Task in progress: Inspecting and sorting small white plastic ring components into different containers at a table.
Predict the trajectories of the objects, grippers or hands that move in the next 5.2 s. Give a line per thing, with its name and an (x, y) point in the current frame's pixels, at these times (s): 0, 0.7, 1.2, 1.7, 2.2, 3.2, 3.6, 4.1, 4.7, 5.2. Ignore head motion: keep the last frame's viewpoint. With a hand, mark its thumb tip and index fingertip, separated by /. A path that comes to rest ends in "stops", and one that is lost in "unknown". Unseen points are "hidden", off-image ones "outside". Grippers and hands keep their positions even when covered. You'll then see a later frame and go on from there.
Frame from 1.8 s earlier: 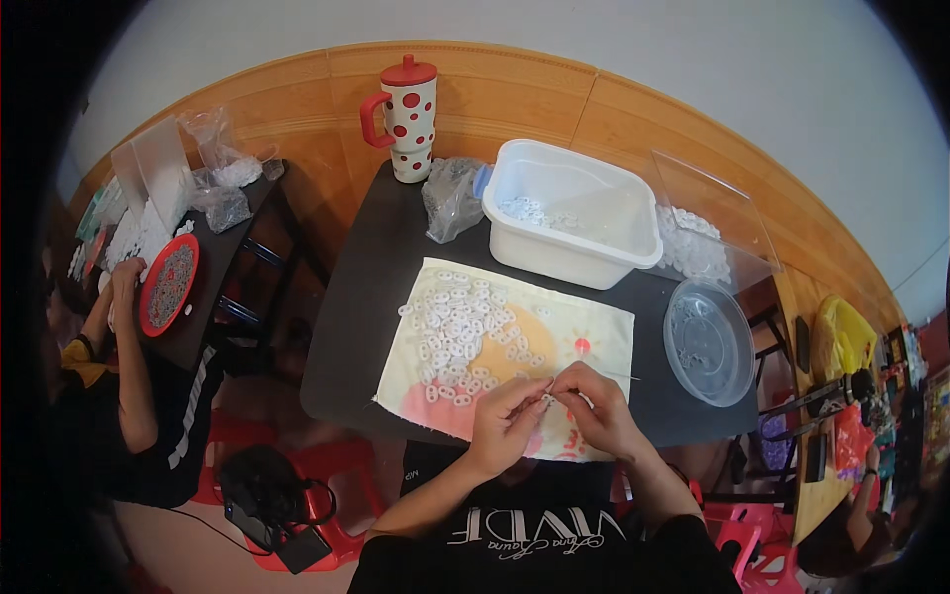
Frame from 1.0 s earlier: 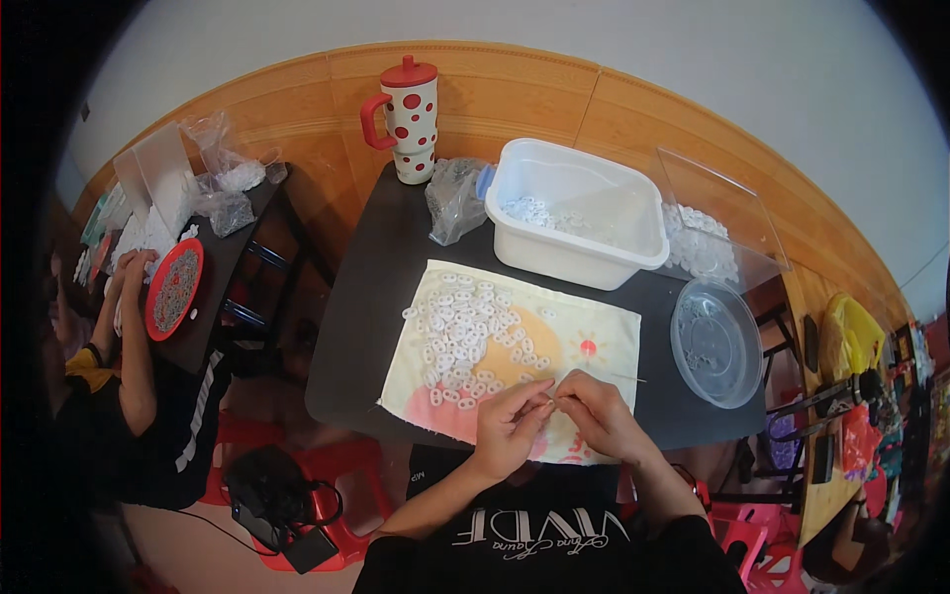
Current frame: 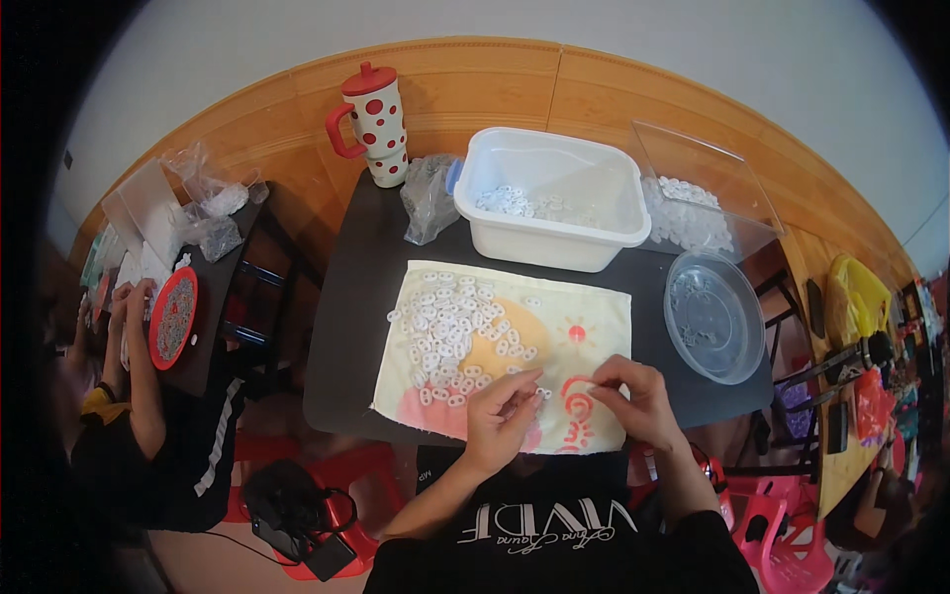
small white plastic ring: (585, 386) (547, 379) (543, 386) (545, 390) hidden hidden hidden hidden hidden hidden
left hand: (535, 399)/(537, 369) (539, 406)/(536, 369) (538, 404)/(535, 369) (543, 406)/(543, 375) (537, 398)/(547, 372) (537, 407)/(548, 377) (537, 407)/(549, 377) (537, 409)/(540, 397) (532, 422)/(535, 415) (536, 417)/(539, 386)
right hand: (594, 396)/(591, 387) (555, 383)/(552, 378) (553, 388)/(548, 380) (558, 395)/(548, 385) (559, 398)/(551, 390) (557, 404)/(552, 398) (559, 404)/(552, 401) (562, 407)/(554, 405) (561, 426)/(553, 415) (559, 413)/(554, 409)

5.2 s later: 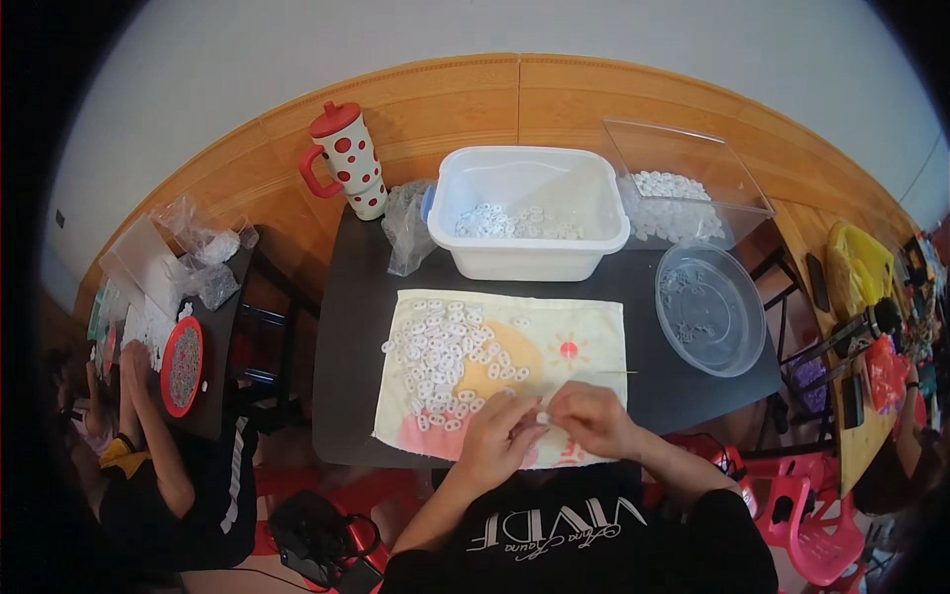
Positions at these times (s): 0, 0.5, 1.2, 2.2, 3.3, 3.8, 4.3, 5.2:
white plastic tub: (527, 212) (527, 212) (527, 212) (527, 212) (527, 212) (527, 212) (527, 212) (527, 241)
small white plastic component: (543, 419) (549, 417) (548, 422) (695, 180) hidden hidden hidden hidden
left hand: (539, 431)/(538, 402) (546, 422)/(550, 400) (550, 427)/(549, 407) (464, 409)/(455, 392) (400, 384)/(390, 370) (399, 384)/(393, 369) (395, 395)/(391, 380) (456, 286)/(457, 272)
right hand: (561, 426)/(555, 422) (557, 416)/(554, 414) (559, 420)/(556, 417) (706, 197)/(706, 192) unknown

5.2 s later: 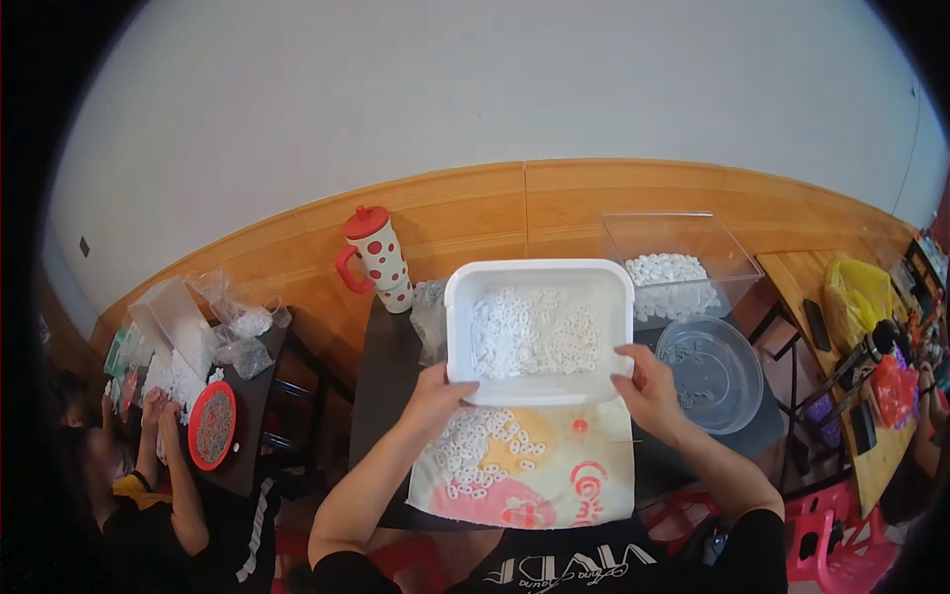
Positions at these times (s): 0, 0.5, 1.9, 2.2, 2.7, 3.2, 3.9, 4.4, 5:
white plastic tub: (539, 331) (535, 336) (541, 329) (531, 307) (536, 293) (535, 283) stops
handful of white plastic rings: hidden hidden (543, 348) (561, 379) (539, 435) hidden hidden hidden hidden
left hand: (478, 373)/(478, 360) (468, 396)/(450, 330) (483, 386)/(451, 324) (480, 365)/(453, 303) (483, 349)/(457, 301) (482, 302)/(466, 281) (519, 398)/(522, 386) (526, 431)/(528, 421) (541, 457)/(545, 447)
right hand: (616, 372)/(618, 349) (621, 361)/(615, 341) (528, 338)/(533, 331) (543, 395)/(547, 393) (554, 411)/(543, 409) (632, 394)/(622, 384) (607, 419)/(595, 410) (589, 438)/(582, 428) (561, 461)/(557, 451)

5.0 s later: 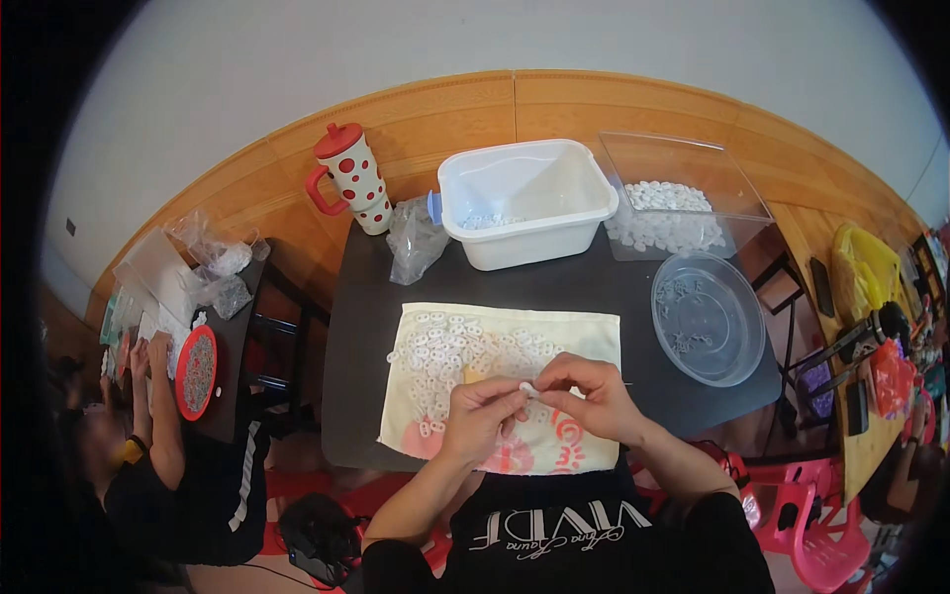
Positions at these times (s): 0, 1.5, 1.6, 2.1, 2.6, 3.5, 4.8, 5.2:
small white plastic component: (528, 389) (526, 405) (526, 409) (536, 409) (539, 410) (536, 416) (536, 405) (537, 408)
left hand: (522, 394)/(526, 384) (523, 409)/(530, 404) (519, 411)/(526, 405) (528, 416)/(533, 404) (534, 418)/(537, 398) (534, 422)/(533, 400) (531, 412)/(532, 395) (531, 413)/(532, 399)
right hand: (543, 401)/(539, 389) (664, 338)/(663, 331) (707, 305)/(703, 299) (700, 305)/(697, 301) (560, 408)/(558, 404) (549, 417)/(545, 414) (569, 413)/(565, 398) (569, 406)/(566, 396)

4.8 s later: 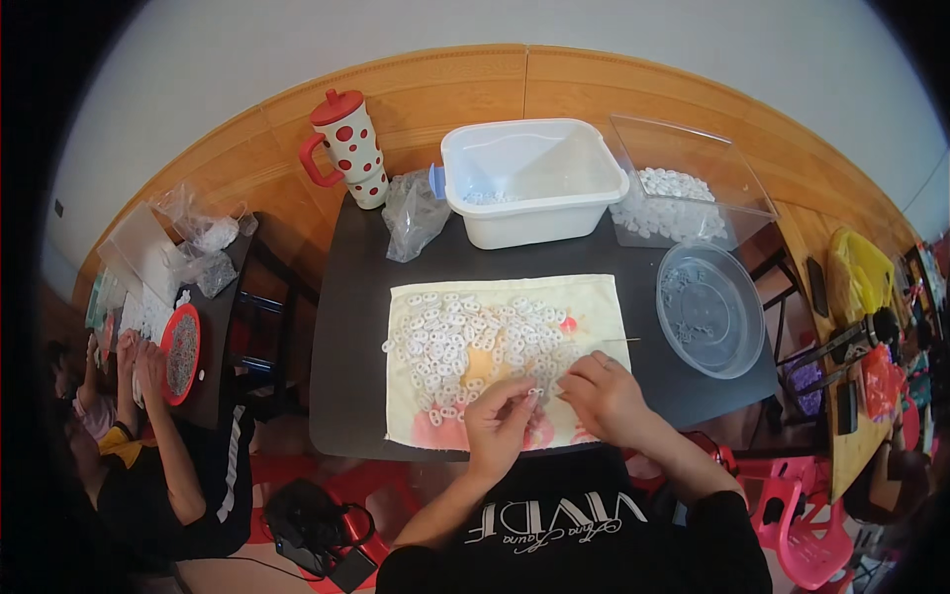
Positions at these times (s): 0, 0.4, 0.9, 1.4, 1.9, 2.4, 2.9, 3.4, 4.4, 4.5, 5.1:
right hand: (570, 401)/(567, 385) (569, 394)/(567, 383) (552, 386)/(546, 378) (548, 391)/(542, 384) (550, 397)/(544, 387) (552, 399)/(546, 393) (557, 404)/(546, 400) (557, 405)/(547, 401) (568, 407)/(565, 399) (563, 410)/(559, 401) (553, 394)/(549, 388)

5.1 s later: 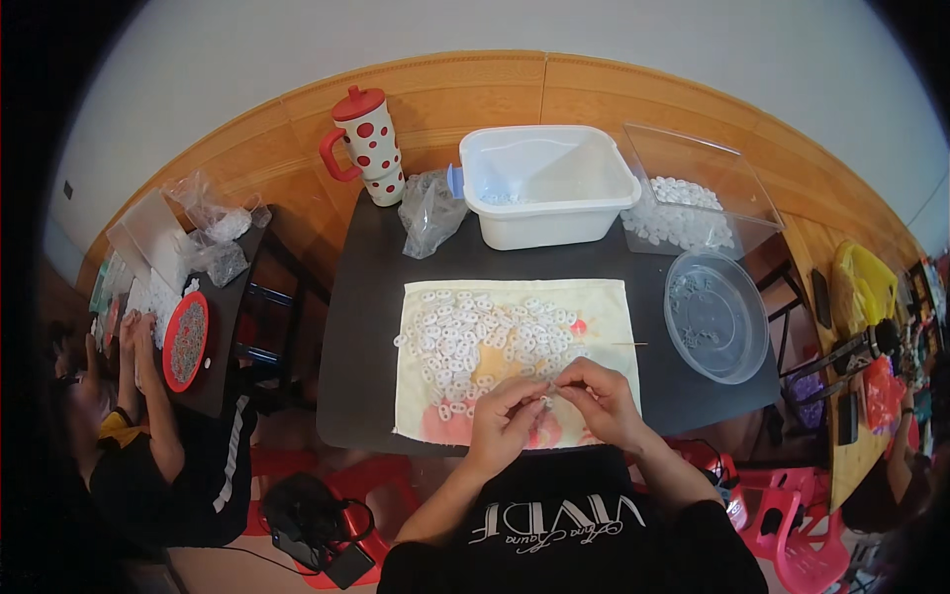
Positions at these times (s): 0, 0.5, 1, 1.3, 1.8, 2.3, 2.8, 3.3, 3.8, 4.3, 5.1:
small white plastic ring: hidden hidden hidden hidden hidden hidden hidden (579, 382) (550, 385) (550, 394) (549, 401)
right hand: (562, 393)/(558, 387) (554, 397)/(553, 389) (548, 400)/(545, 398) (551, 398)/(546, 389) (552, 397)/(540, 387) (561, 392)/(551, 382) (605, 388)/(599, 380) (587, 390)/(589, 379) (561, 389)/(559, 382) (560, 395)/(556, 388) (562, 404)/(557, 398)

